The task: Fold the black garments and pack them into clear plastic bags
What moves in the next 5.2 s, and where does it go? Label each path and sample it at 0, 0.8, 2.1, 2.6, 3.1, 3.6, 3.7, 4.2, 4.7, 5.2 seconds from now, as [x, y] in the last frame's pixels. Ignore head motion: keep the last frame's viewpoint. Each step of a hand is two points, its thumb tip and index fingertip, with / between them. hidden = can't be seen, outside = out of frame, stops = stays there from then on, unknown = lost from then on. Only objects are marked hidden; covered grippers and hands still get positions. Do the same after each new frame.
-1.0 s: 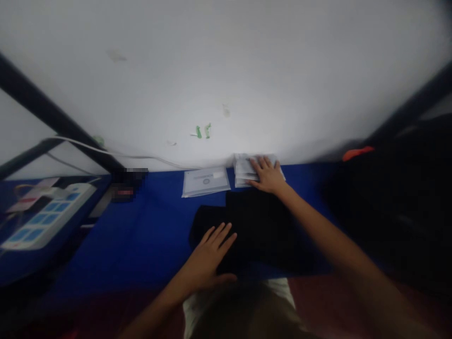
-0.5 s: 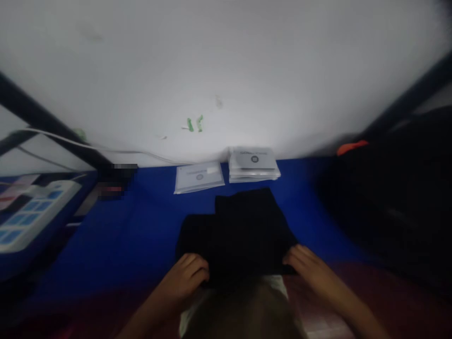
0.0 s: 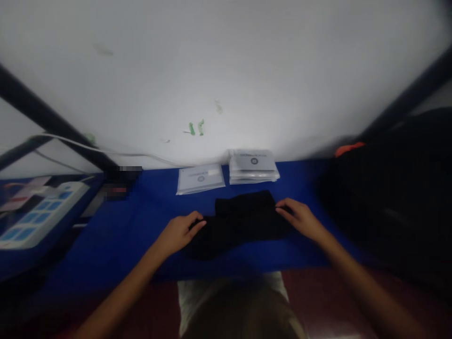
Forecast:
black fabric garment: [239, 224] [241, 210] [241, 211] [268, 213] [250, 236] [249, 248] [250, 246] [244, 232] [248, 244] [234, 242]
frosted plastic zip bag with logo: [201, 178] [201, 178] [201, 178] [201, 178] [201, 178] [200, 177] [197, 178] [205, 213] [213, 216] [207, 225]
left hand: [203, 224]/[202, 225] [223, 197]/[221, 195] [221, 202]/[217, 194] [249, 213]/[245, 196] [242, 206]/[246, 186] [191, 190]/[200, 181] [194, 194]/[203, 184] [221, 223]/[210, 227] [235, 234]/[220, 235] [223, 262]/[214, 254]
right hand: [279, 211]/[276, 210] [275, 191]/[273, 190] [245, 205]/[246, 204] [287, 206]/[290, 196] [255, 243]/[245, 220] [255, 247]/[247, 222] [256, 246]/[248, 218] [251, 235]/[244, 208] [249, 238]/[240, 224] [227, 226]/[223, 218]

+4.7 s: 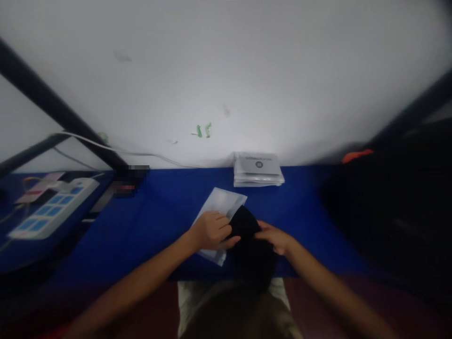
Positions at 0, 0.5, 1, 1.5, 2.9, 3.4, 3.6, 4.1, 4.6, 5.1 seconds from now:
black fabric garment: [251, 247] [238, 244] [232, 228] [220, 218] hidden hidden hidden hidden hidden hidden
frosted plastic zip bag with logo: [218, 217] [211, 226] [208, 224] [212, 219] [214, 231] [221, 219] [221, 223] [218, 226] [212, 215] [212, 218]
left hand: [238, 237]/[223, 237] [225, 264]/[217, 255] [223, 264]/[219, 254] [232, 246]/[228, 246] [247, 264]/[249, 266] [239, 247]/[243, 246] [234, 250]/[231, 248] [229, 261]/[232, 260] [214, 233]/[224, 234] [212, 233]/[221, 238]
right hand: [252, 241]/[243, 227] [231, 228]/[227, 219] [230, 225]/[224, 208] [220, 211]/[222, 203] [221, 231]/[217, 222] [232, 214]/[227, 217] [231, 230]/[232, 231] [226, 233]/[229, 233] [235, 239]/[227, 234] [244, 215]/[244, 217]

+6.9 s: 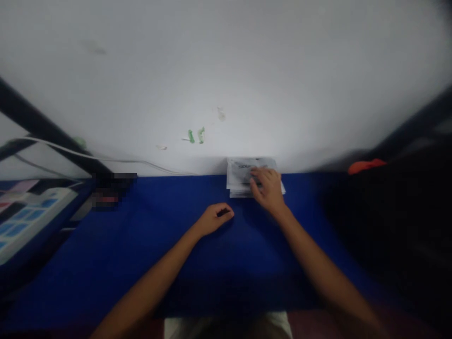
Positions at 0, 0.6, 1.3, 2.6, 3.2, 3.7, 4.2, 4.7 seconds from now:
frosted plastic zip bag with logo: [251, 171] [255, 171] [255, 171] [255, 171] [256, 171] [238, 242] [223, 259] [201, 226]
left hand: [234, 212]/[233, 215] [233, 213]/[231, 218] [230, 216]/[231, 212] [231, 212]/[230, 212] [232, 212]/[230, 212] [209, 189]/[213, 193] [230, 212]/[229, 218] [195, 190]/[196, 193]
right hand: [250, 181]/[248, 176] [236, 206]/[248, 216] [237, 209]/[242, 215] [238, 205]/[242, 212] [260, 187]/[259, 191] [246, 216]/[245, 216] [233, 209]/[237, 218] [223, 236]/[231, 242]

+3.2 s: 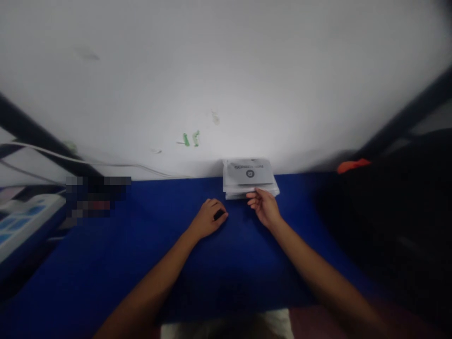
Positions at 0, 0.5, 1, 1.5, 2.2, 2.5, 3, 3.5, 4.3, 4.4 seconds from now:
frosted plastic zip bag with logo: [250, 173] [234, 244] [220, 262] [197, 230] [211, 242] [211, 241] [222, 254] [244, 194] [198, 184] [192, 191]
left hand: [227, 214]/[226, 214] [204, 192]/[208, 196] [226, 214]/[225, 220] [191, 193]/[192, 197] [207, 201]/[208, 205] [206, 201]/[207, 205] [219, 209]/[221, 211] [220, 212]/[220, 213] [177, 190]/[176, 191] [173, 192]/[171, 192]
right hand: [255, 188]/[254, 193] [241, 217]/[240, 218] [229, 211]/[233, 220] [219, 238]/[228, 244] [224, 224]/[224, 221] [225, 229]/[225, 219] [220, 246]/[218, 244] unknown

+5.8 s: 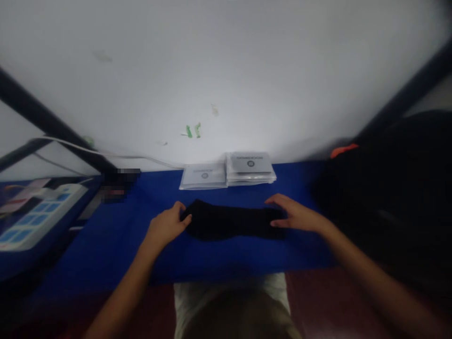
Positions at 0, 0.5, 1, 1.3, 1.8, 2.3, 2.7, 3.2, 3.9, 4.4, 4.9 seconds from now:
black fabric garment: [234, 220] [239, 216] [240, 210] [238, 212] [238, 215] [236, 240] stops
frosted plastic zip bag with logo: [251, 164] [251, 164] [251, 164] [251, 164] [251, 164] [251, 164] [253, 163] [264, 233] [237, 237] [227, 226] [235, 229]
left hand: [190, 215]/[185, 211] [221, 219]/[224, 217] [220, 196]/[219, 189] [210, 209]/[213, 207] [206, 238]/[210, 236] [233, 215]/[233, 209] [232, 213]/[232, 210] [215, 187]/[223, 194] [223, 196]/[220, 206] [212, 190]/[210, 199] [219, 192]/[217, 202]
right hand: [274, 225]/[265, 207] [276, 212]/[272, 209] [271, 191]/[271, 187] [269, 213]/[267, 210] [287, 227]/[286, 224] [255, 178]/[249, 180] [259, 174]/[261, 175] [255, 195]/[253, 196] [236, 205]/[244, 215] [243, 204]/[241, 204] [243, 229]/[241, 229]

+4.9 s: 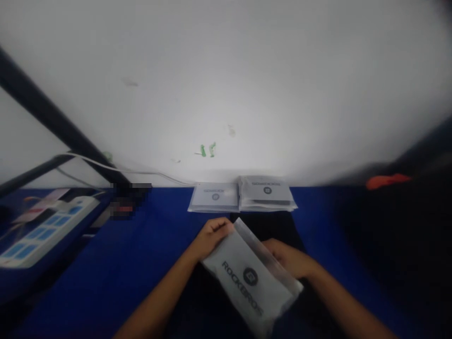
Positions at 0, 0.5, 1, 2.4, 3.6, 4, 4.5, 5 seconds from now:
frosted plastic zip bag with logo: [251, 277] [248, 225] [239, 211] [217, 198] stops
black fabric garment: hidden [266, 230] [258, 232] [259, 242] [244, 251] [253, 253] [258, 248] [258, 245]
left hand: [232, 223]/[229, 234] [233, 232]/[235, 232] [229, 224]/[229, 215] [254, 244]/[250, 241] [190, 244]/[195, 240] [239, 261]/[248, 247] [239, 252]/[238, 246] [232, 216]/[229, 216]
right hand: [261, 278]/[258, 276] [269, 229]/[264, 218] [268, 228]/[263, 216] [271, 236]/[267, 229] [300, 257]/[294, 246] [303, 276]/[289, 256] [303, 244]/[296, 241] [290, 213]/[291, 213]

